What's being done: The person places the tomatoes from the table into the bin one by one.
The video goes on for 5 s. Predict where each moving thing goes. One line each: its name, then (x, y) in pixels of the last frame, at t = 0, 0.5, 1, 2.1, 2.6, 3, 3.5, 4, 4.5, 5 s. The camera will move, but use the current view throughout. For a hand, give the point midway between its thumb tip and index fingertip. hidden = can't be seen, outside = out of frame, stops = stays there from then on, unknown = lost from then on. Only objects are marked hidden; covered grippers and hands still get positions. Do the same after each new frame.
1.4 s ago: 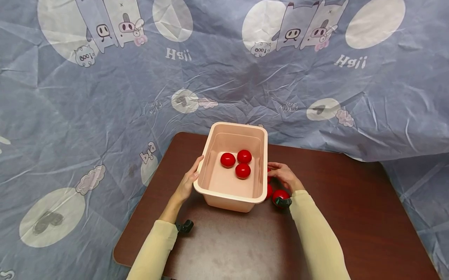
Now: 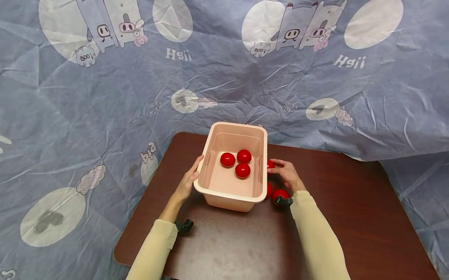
red tomato: (270, 166) (273, 159) (278, 151) (271, 139) (265, 135) (260, 133) (250, 132) (241, 146) (238, 184) (238, 184)
right hand: (274, 164) (280, 157) (287, 148) (280, 137) (274, 133) (269, 131) (260, 130) (256, 129) (263, 130) (276, 135)

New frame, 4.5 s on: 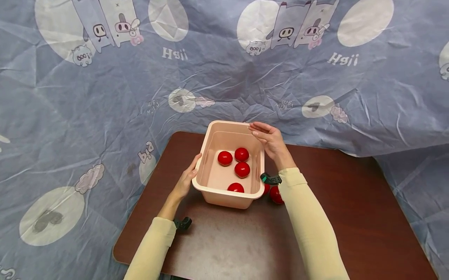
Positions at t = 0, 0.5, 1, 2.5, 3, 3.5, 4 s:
right hand: (260, 127) (272, 133) (288, 151) (290, 186) (289, 191) (286, 193) (286, 193)

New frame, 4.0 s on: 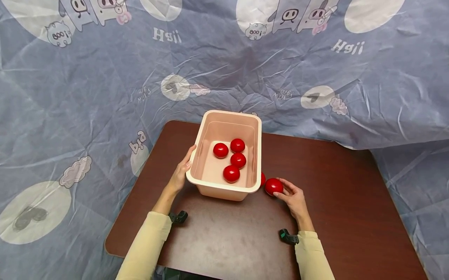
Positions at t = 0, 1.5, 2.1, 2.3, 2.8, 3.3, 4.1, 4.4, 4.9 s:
red tomato: (274, 187) (278, 163) (277, 154) (275, 150) (266, 142) (248, 140) (240, 144) (233, 181) (233, 181)
right hand: (282, 187) (289, 162) (288, 152) (286, 148) (279, 138) (265, 135) (258, 138) (260, 139) (267, 141)

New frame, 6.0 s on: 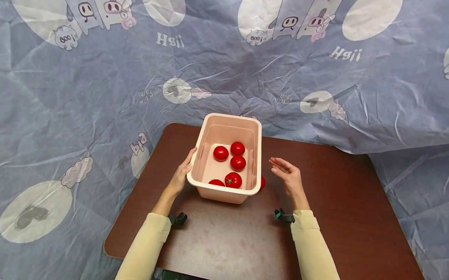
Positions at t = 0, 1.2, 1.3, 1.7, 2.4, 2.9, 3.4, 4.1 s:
red tomato: (263, 182) (263, 181) (263, 181) (263, 180) (264, 173) (268, 164) (270, 157) (269, 150)
right hand: (279, 164) (268, 178) (267, 179) (265, 180) (268, 173) (276, 163) (280, 156) (280, 149)

